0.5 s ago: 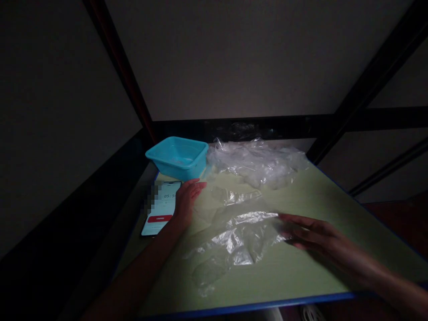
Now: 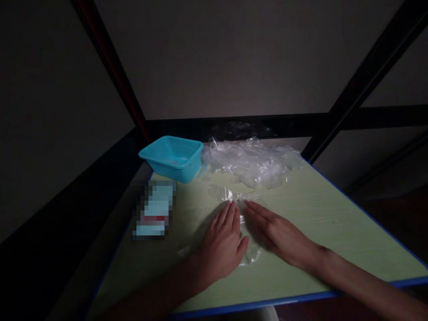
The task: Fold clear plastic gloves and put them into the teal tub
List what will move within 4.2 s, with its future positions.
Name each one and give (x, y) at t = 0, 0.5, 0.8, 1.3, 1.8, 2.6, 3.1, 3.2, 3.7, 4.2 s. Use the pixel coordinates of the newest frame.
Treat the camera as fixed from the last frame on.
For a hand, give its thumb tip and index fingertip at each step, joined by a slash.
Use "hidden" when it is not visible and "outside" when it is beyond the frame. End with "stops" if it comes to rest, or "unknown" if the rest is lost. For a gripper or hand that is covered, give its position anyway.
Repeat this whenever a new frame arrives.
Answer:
clear plastic glove: (233, 228) (238, 228) (243, 230) (238, 229) (239, 230) (235, 235) stops
left hand: (246, 237)/(246, 211) (246, 246)/(239, 211) (241, 250)/(239, 211) (230, 199)/(236, 185) (220, 199)/(230, 189) (216, 227)/(225, 215) (219, 228)/(227, 215) (222, 231)/(230, 215) (217, 218)/(225, 215) (229, 199)/(235, 194)
right hand: (259, 227)/(242, 210) (247, 247)/(240, 211) (255, 221)/(247, 197) (252, 204)/(242, 193) (251, 205)/(245, 200) (244, 235)/(230, 202) (244, 240)/(230, 204) (244, 241)/(230, 205) (244, 242)/(229, 208) (244, 239)/(232, 204)

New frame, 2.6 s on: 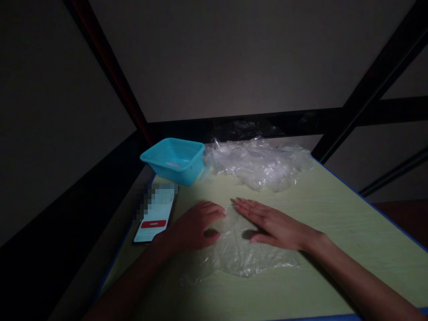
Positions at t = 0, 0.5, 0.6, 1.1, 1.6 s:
left hand: (218, 234)/(227, 221) (221, 234)/(229, 220) (224, 238)/(233, 221) (218, 224)/(227, 220) (231, 203)/(237, 198)

